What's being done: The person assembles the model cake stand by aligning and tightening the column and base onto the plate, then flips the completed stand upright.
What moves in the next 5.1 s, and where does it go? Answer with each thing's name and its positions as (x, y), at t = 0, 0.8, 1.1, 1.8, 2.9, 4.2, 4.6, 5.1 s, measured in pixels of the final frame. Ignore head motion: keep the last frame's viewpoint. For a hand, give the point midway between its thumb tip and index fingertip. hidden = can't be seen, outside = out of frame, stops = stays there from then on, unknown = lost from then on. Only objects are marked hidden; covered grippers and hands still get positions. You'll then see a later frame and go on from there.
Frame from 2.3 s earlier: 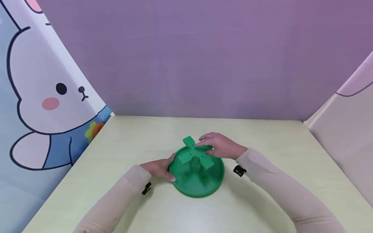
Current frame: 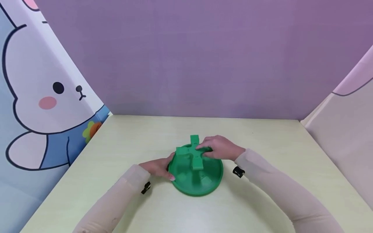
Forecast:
green model cake stand: (195, 166) (195, 167) (195, 166) (196, 166) (195, 166) (196, 166) (196, 160) (199, 152)
left hand: (175, 165) (175, 165) (175, 164) (175, 165) (171, 157) (172, 158) (172, 154) (173, 145)
right hand: (198, 154) (198, 151) (197, 152) (197, 153) (221, 144) (217, 158) (219, 153) (222, 147)

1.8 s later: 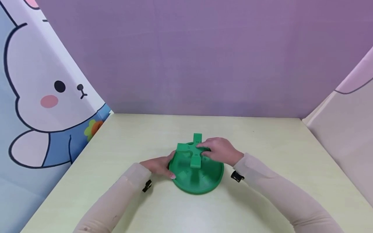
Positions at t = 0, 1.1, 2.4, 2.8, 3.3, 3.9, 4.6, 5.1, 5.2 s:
green model cake stand: (196, 164) (196, 164) (197, 164) (197, 159) (200, 150) (196, 143) (194, 140) stops
left hand: (176, 163) (172, 155) (173, 156) (173, 152) (174, 144) (172, 140) (168, 138) stops
right hand: (198, 152) (222, 143) (218, 156) (220, 151) (222, 146) (223, 141) (219, 142) (219, 144) (220, 145)

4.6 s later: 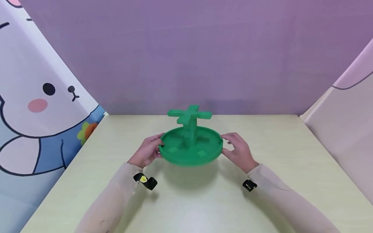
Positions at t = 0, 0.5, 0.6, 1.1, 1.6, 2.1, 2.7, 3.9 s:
green model cake stand: (191, 140) (190, 139) (191, 139) (200, 132) (196, 137) (195, 135) (194, 133) (191, 130)
left hand: (164, 140) (164, 139) (165, 139) (164, 141) (166, 138) (166, 137) (166, 130) (165, 125)
right hand: (216, 142) (216, 145) (218, 145) (226, 141) (223, 143) (222, 135) (220, 128) (214, 122)

